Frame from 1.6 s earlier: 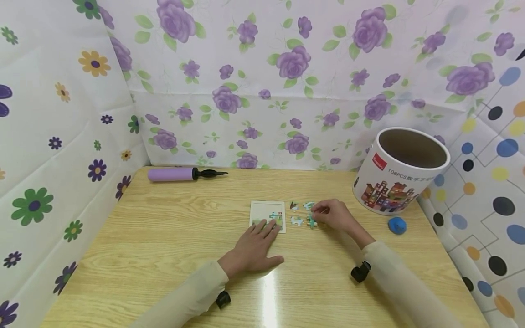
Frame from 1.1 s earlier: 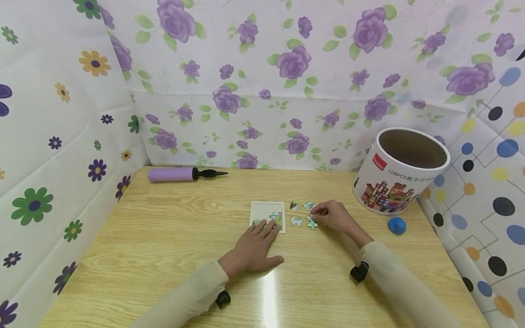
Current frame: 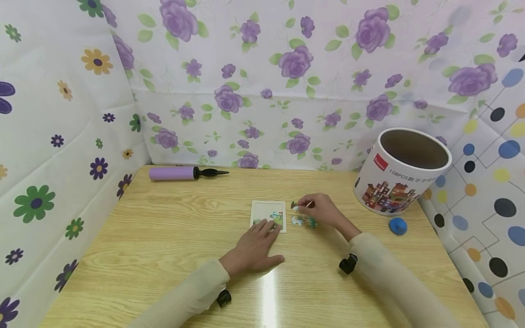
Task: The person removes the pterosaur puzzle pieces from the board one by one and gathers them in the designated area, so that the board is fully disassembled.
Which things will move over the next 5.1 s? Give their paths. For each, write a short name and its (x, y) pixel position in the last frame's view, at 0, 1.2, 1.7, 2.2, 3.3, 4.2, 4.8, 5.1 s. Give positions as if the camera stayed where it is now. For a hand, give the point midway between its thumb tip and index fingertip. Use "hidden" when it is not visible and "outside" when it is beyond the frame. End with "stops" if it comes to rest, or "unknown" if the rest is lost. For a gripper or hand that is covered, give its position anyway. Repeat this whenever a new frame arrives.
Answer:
blue-green puzzle piece with red spot: (276, 215) (275, 215) (275, 215) (275, 214) (293, 212) (324, 218) (329, 221) (328, 221)
right hand: (293, 206) (271, 211) (271, 211) (271, 212) (288, 207) (320, 210) (324, 214) (324, 215)

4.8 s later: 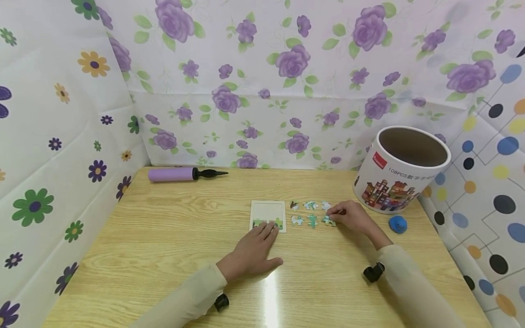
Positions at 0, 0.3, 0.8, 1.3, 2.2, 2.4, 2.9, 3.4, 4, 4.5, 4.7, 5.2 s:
green puzzle piece with dark corner: (257, 222) (257, 222) (257, 222) (257, 222) (257, 222) (257, 222) (257, 223) (257, 223) (262, 218) (281, 217) (288, 219) (296, 227)
right hand: (324, 214) (324, 215) (317, 211) (292, 208) (257, 214) (256, 215) (254, 217) (254, 216) (259, 209) (279, 208) (285, 211) (293, 219)

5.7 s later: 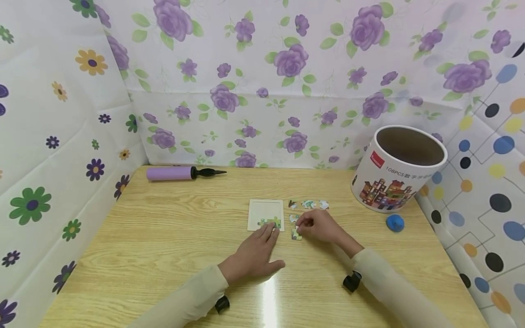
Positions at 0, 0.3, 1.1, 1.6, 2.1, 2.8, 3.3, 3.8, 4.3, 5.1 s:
light green puzzle piece: (266, 221) (266, 221) (266, 221) (266, 221) (266, 221) (264, 223) (264, 223) (270, 218) (289, 219) (312, 233)
right hand: (292, 227) (291, 228) (287, 220) (271, 215) (260, 217) (259, 220) (259, 218) (265, 212) (284, 213) (306, 226)

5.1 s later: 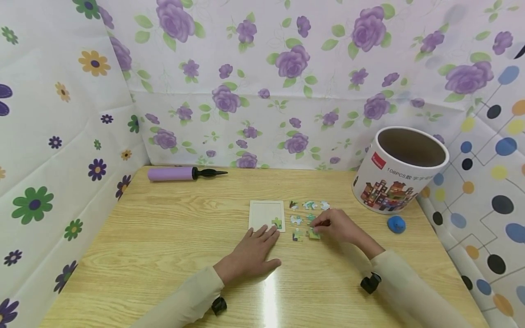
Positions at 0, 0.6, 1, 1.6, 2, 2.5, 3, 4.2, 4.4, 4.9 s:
yellow-green corner puzzle piece: (277, 222) (277, 222) (277, 222) (277, 222) (277, 222) (277, 222) (277, 223) (281, 219) (287, 221) (309, 223)
right hand: (307, 227) (307, 230) (307, 229) (298, 225) (286, 220) (274, 216) (273, 219) (278, 213) (284, 213) (304, 214)

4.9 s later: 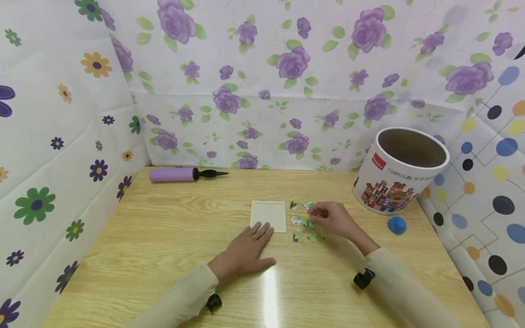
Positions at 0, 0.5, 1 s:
yellow-green corner puzzle piece: (309, 223) (327, 232) hidden
right hand: (304, 215) (323, 222) unknown

